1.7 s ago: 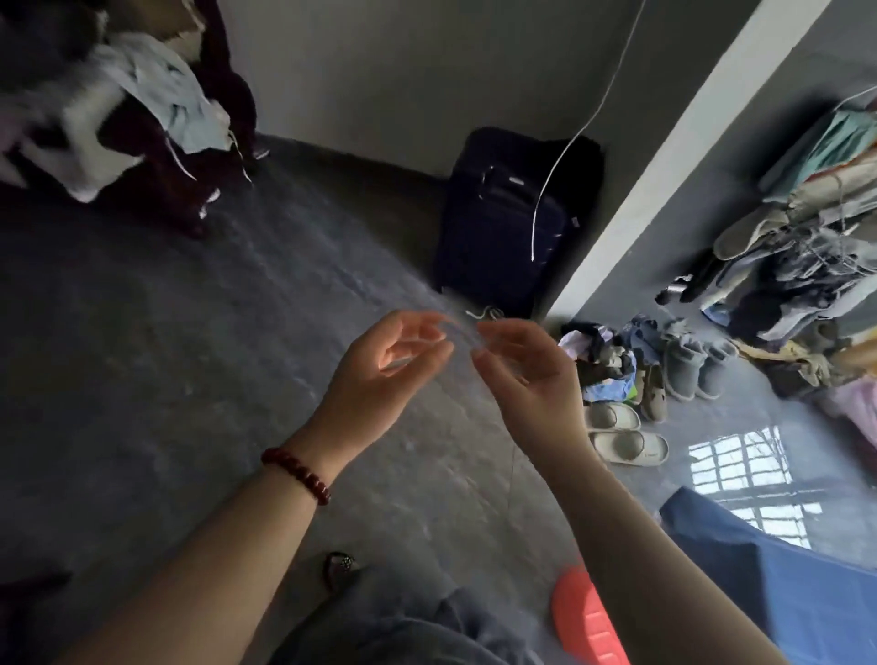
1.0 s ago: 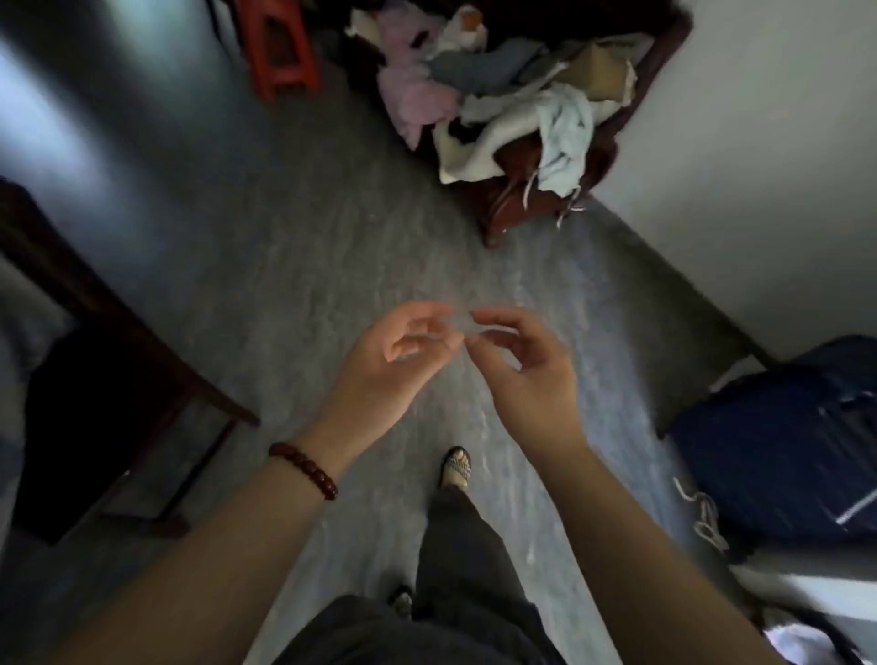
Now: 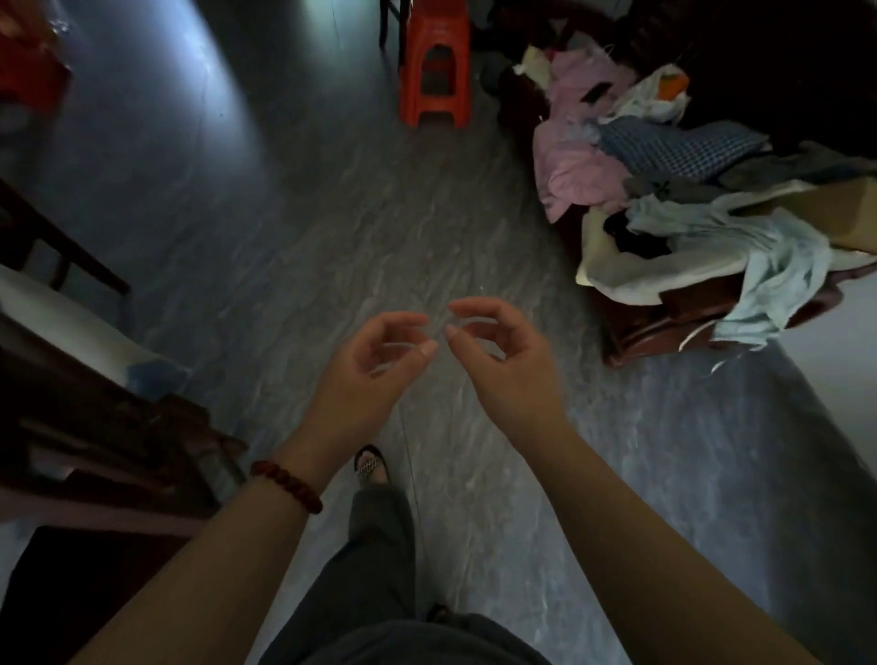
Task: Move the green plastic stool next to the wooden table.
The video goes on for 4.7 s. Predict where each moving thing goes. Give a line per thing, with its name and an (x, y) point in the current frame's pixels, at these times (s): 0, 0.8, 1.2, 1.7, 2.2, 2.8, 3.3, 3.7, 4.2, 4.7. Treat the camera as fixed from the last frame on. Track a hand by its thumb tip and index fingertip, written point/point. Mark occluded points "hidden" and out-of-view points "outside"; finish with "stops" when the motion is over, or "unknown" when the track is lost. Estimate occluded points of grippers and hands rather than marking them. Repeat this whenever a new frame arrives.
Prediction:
left hand: (441, 348)/(433, 323) (316, 46)/(313, 34) outside outside outside outside outside outside outside outside
right hand: (444, 331)/(449, 311) (329, 52)/(329, 34) outside outside outside outside outside outside outside outside

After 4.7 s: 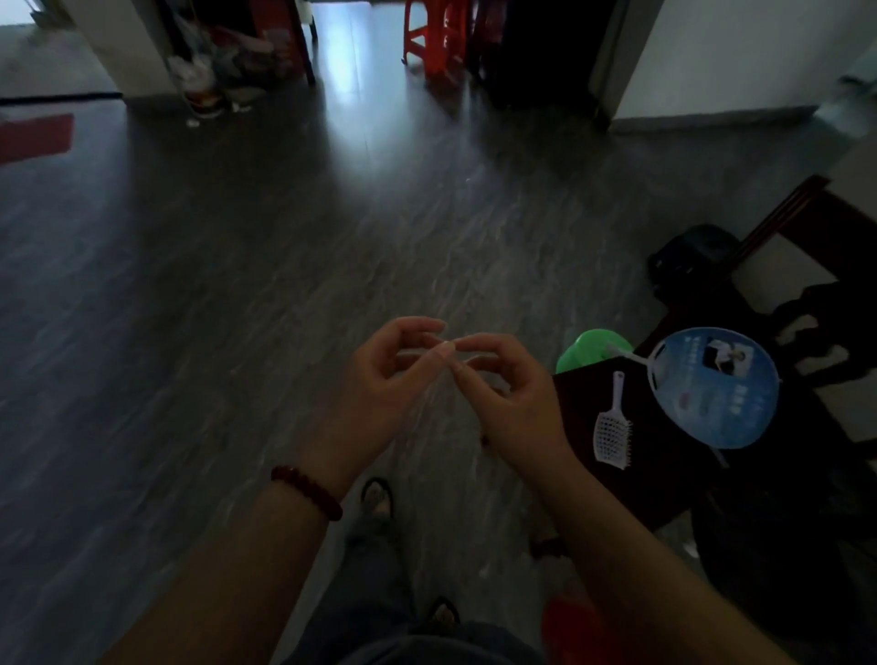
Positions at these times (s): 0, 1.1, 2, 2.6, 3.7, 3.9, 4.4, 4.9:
left hand: (444, 346)/(447, 327) (529, 43)/(534, 39) outside (739, 38)/(751, 34) (826, 88)/(841, 80) (812, 101)/(832, 91) (737, 172)/(759, 160) (660, 275)/(663, 270)
right hand: (447, 363)/(456, 348) (532, 61)/(535, 56) (658, 5)/outside (728, 49)/(743, 34) (806, 94)/(823, 84) (798, 112)/(808, 111) (736, 178)/(748, 168) (657, 277)/(664, 269)

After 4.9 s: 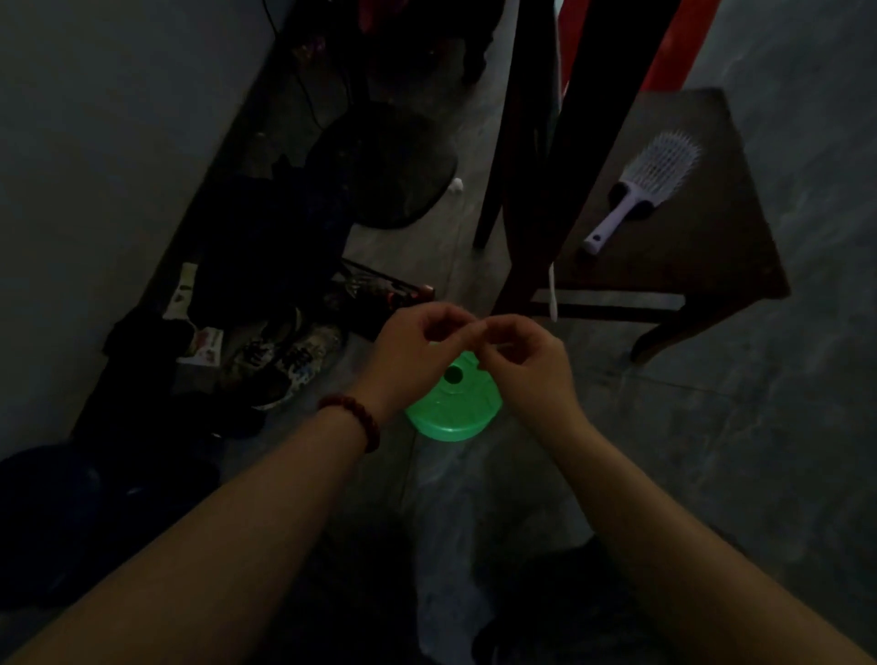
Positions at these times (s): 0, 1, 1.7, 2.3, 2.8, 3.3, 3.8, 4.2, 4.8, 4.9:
small round green plastic stool: (454, 395) (454, 381) (457, 380) (457, 352) (422, 144) outside hidden hidden hidden hidden
left hand: (484, 327)/(484, 325) (447, 435)/(454, 384) (444, 398)/(459, 372) (403, 432)/(460, 340) (259, 358)/(423, 115) (100, 374)/outside unknown
right hand: (473, 342)/(477, 331) (451, 426)/(452, 377) (471, 427)/(460, 370) (479, 432)/(459, 333) (484, 366)/(421, 79) (528, 465)/outside unknown

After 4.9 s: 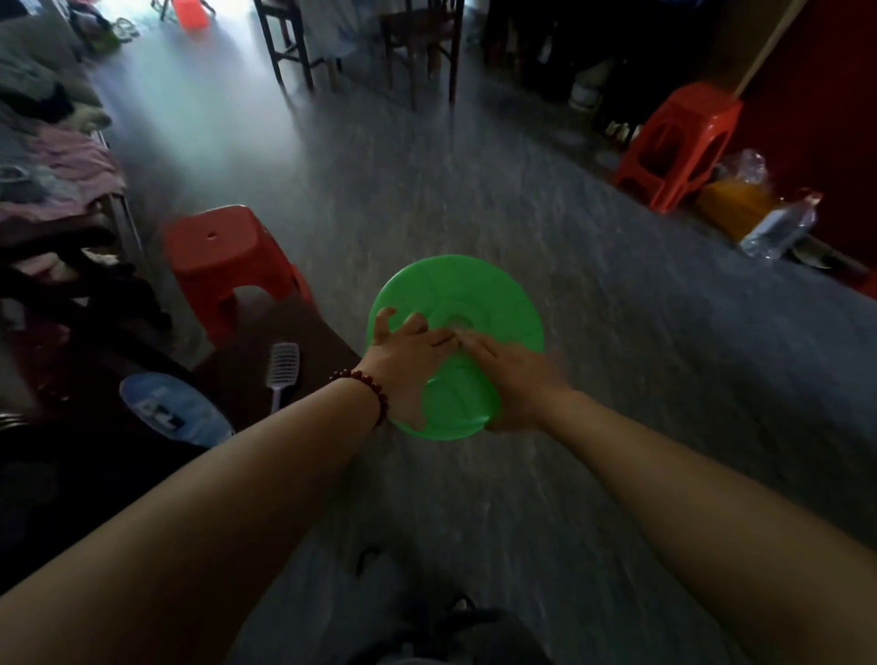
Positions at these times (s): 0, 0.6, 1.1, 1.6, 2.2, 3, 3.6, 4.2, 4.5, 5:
small round green plastic stool: (456, 344) (453, 199) (463, 134) (452, 85) (387, 43) outside outside outside outside outside
left hand: (434, 429)/(464, 338) (433, 262)/(458, 194) (450, 182)/(466, 128) (451, 128)/(455, 79) (387, 76)/(389, 38) (320, 12)/outside outside outside outside outside
right hand: (479, 427)/(454, 326) (463, 263)/(452, 179) (475, 183)/(458, 118) (474, 123)/(448, 71) (406, 73)/(381, 31) (335, 10)/outside outside outside outside outside

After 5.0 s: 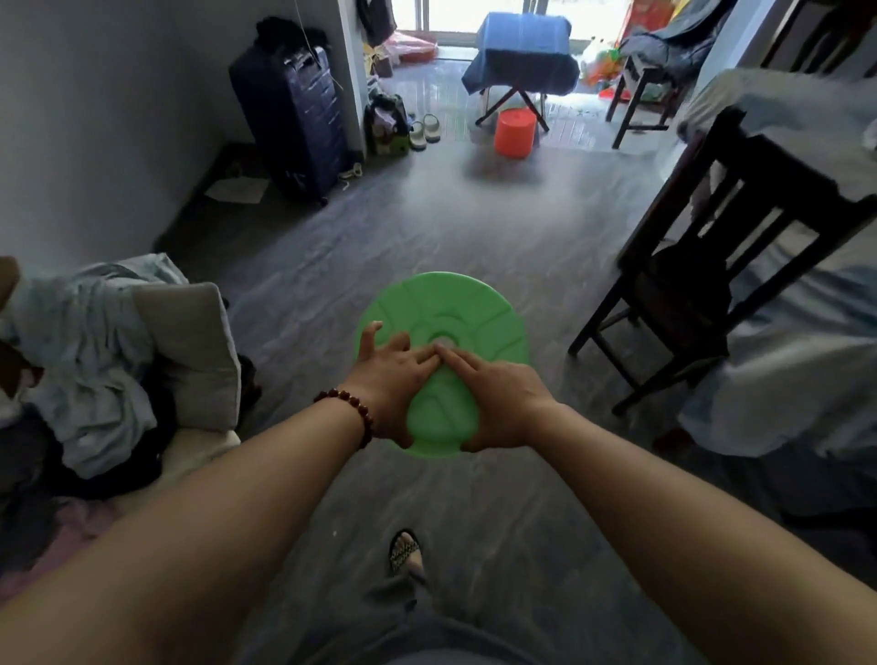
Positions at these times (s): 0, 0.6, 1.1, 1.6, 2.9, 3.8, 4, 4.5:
small round green plastic stool: (443, 359) (459, 177) (479, 105) (472, 35) outside outside outside outside
left hand: (416, 443)/(450, 344) (439, 228)/(464, 166) (464, 145)/(486, 96) (457, 67)/(478, 29) outside outside outside outside
right hand: (461, 443)/(436, 337) (470, 231)/(455, 160) (488, 150)/(477, 93) (478, 74)/(472, 25) outside outside outside outside

